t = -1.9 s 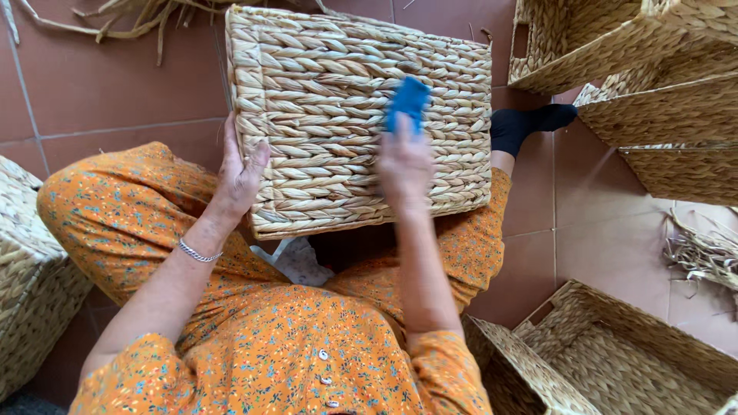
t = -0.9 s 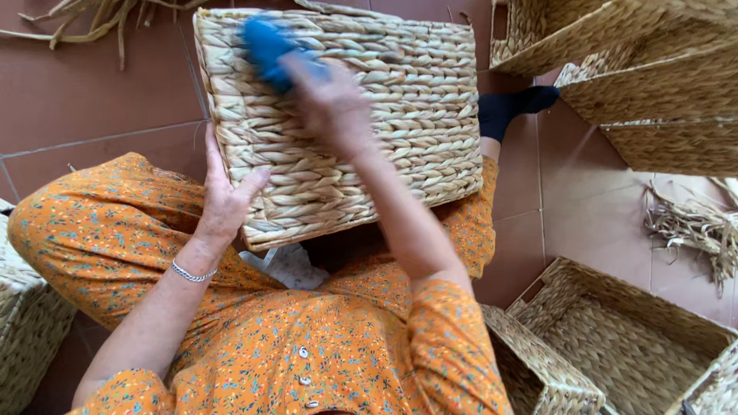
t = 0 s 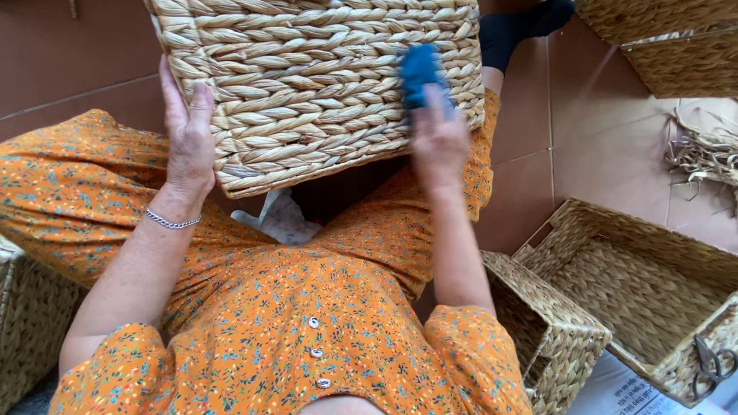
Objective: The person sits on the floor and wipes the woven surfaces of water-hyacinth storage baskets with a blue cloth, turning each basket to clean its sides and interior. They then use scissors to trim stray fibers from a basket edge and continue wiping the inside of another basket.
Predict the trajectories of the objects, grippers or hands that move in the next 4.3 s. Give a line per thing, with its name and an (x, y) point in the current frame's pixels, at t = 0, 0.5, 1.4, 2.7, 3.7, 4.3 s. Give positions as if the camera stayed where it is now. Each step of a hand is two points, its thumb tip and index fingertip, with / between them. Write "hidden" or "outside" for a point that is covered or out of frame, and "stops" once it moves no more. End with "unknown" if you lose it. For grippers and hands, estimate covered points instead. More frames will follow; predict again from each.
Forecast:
large rectangular woven basket: (323, 75) (322, 60) (319, 69) (343, 54) (342, 51) (327, 70)
blue cloth: (423, 81) (237, 150) (291, 71) outside (264, 135) (298, 106)
left hand: (201, 87)/(170, 52) (205, 88)/(174, 50) (185, 86)/(167, 55) (209, 98)/(198, 65) (215, 93)/(197, 59) (190, 88)/(178, 52)
right hand: (418, 109)/(430, 83) (246, 197)/(231, 168) (318, 110)/(308, 79) (329, 2)/outside (295, 180)/(276, 150) (300, 159)/(297, 128)

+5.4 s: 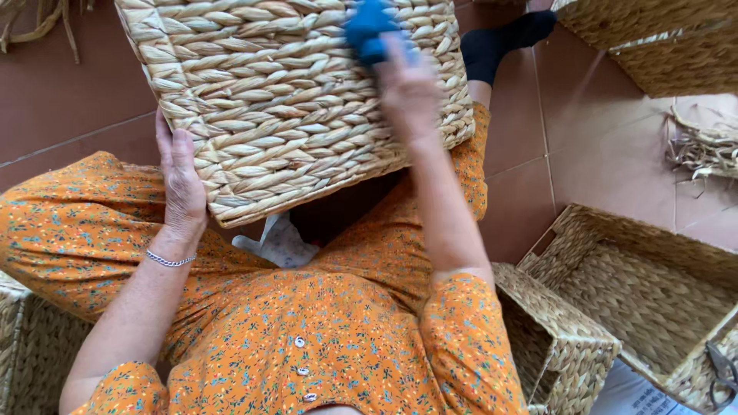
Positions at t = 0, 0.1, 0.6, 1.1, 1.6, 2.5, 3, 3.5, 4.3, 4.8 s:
large rectangular woven basket: (300, 86) (295, 85) (290, 88) (317, 87) (334, 69) (313, 79) (283, 72) (285, 76) (337, 71) (353, 67)
blue cloth: (375, 32) (442, 40) (180, 86) (455, 4) (332, 70) (464, 86) (210, 157) (365, 80) (433, 71) (369, 20)
left hand: (178, 130)/(167, 101) (187, 133)/(173, 102) (197, 146)/(153, 104) (235, 142)/(189, 103) (232, 129)/(211, 99) (196, 130)/(188, 95) (153, 127)/(150, 91) (165, 129)/(171, 98) (221, 113)/(232, 98) (256, 108)/(243, 83)
right hand: (381, 60)/(388, 28) (440, 38)/(455, 15) (204, 137)/(179, 91) outside (355, 107)/(348, 76) (454, 91)/(471, 69) (251, 191)/(228, 168) (346, 114)/(355, 91) (413, 79)/(432, 53) (373, 33)/(372, 3)

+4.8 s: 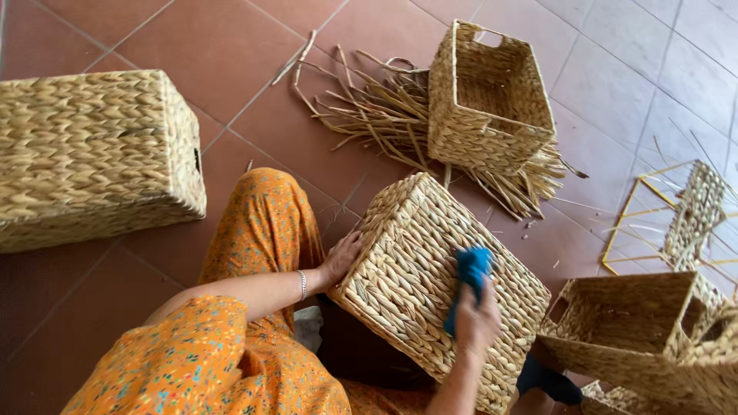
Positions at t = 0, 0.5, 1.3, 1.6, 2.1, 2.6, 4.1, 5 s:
large rectangular woven basket: (438, 288) (445, 287) (439, 284) (429, 278) (422, 274) (408, 277) (402, 259) (405, 292)
blue cloth: (470, 279) (400, 262) (376, 266) (469, 323) (430, 258) (515, 333) (448, 319) (497, 403)
left hand: (366, 245)/(374, 228) (368, 243)/(367, 227) (363, 236)/(364, 225) (355, 235)/(358, 226) (371, 232)/(371, 206) (362, 233)/(363, 201) (349, 211)/(355, 189) (355, 207)/(356, 185)
right hand: (467, 287)/(479, 274) (384, 292)/(394, 273) (359, 296)/(375, 276) (462, 330)/(482, 323) (403, 266)/(416, 254) (519, 324)/(530, 326) (439, 331)/(455, 325) (492, 393)/(515, 401)

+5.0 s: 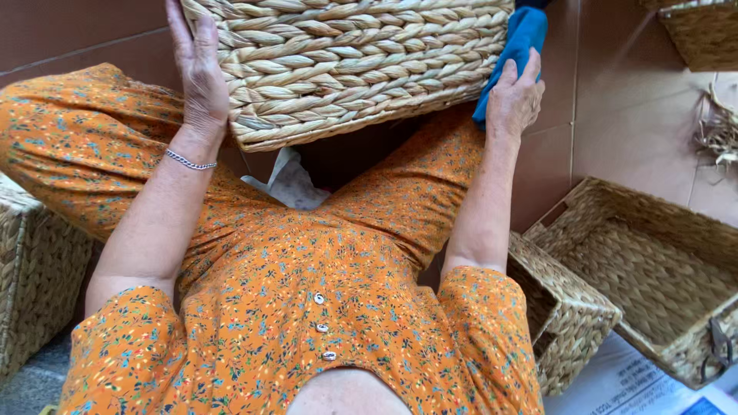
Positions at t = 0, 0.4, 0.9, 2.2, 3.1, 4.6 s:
large rectangular woven basket: (352, 46) (344, 45) (334, 44) (340, 25) (338, 31) outside
blue cloth: (518, 55) (231, 108) (474, 19) outside (488, 47) outside
left hand: (201, 11)/outside (184, 17)/outside (180, 18)/outside (196, 53)/(183, 15) (184, 50)/(190, 13) (201, 8)/outside
right hand: (507, 51)/(536, 35) (254, 157)/(240, 123) (450, 43)/(466, 21) outside (483, 53)/(502, 26) (258, 65)/(232, 21)

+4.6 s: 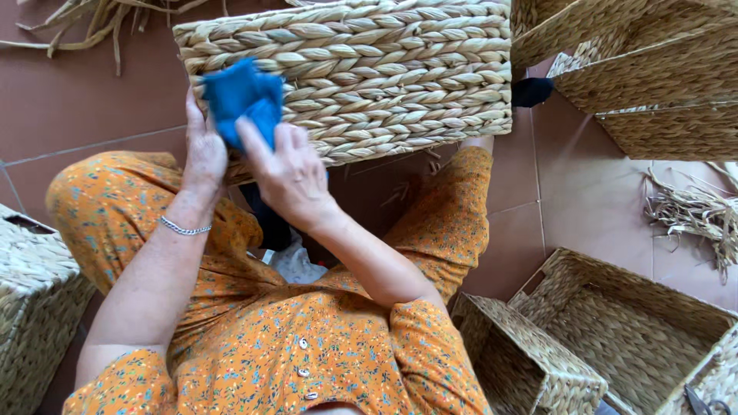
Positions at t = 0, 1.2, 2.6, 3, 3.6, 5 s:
large rectangular woven basket: (352, 83) (245, 90) hidden hidden (358, 131) (368, 146)
blue cloth: (243, 104) hidden hidden hidden (337, 158) (366, 216)
dark metal scissors: (700, 403) hidden outside outside outside (488, 180)
left hand: (218, 107)/(197, 84) (168, 73)/(165, 54) unknown

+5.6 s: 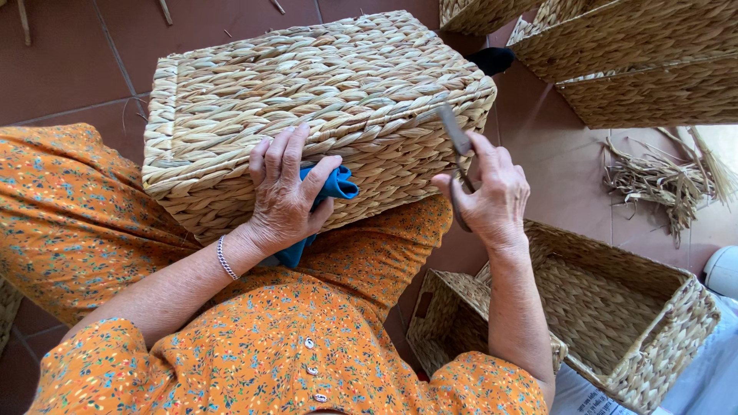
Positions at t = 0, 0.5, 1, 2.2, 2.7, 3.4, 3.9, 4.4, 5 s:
large rectangular woven basket: (318, 119) (319, 120) (319, 119) (318, 118) (302, 92) (279, 56) (295, 48) (299, 38) (314, 31)
blue cloth: (323, 196) (322, 196) (324, 192) (322, 190) (286, 134) (232, 51) (277, 41) (188, 11) outside
dark metal scissors: (460, 152) (441, 154) (438, 160) (523, 145) (682, 320) (668, 340) (658, 361) (658, 361) hidden
right hand: (434, 176)/(471, 134) (423, 178)/(455, 131) (420, 169)/(441, 137) (503, 152)/(514, 137) (677, 326)/(709, 313) (670, 359)/(679, 347) (417, 133)/(435, 107) (237, 97)/(200, 47) (367, 51)/outside

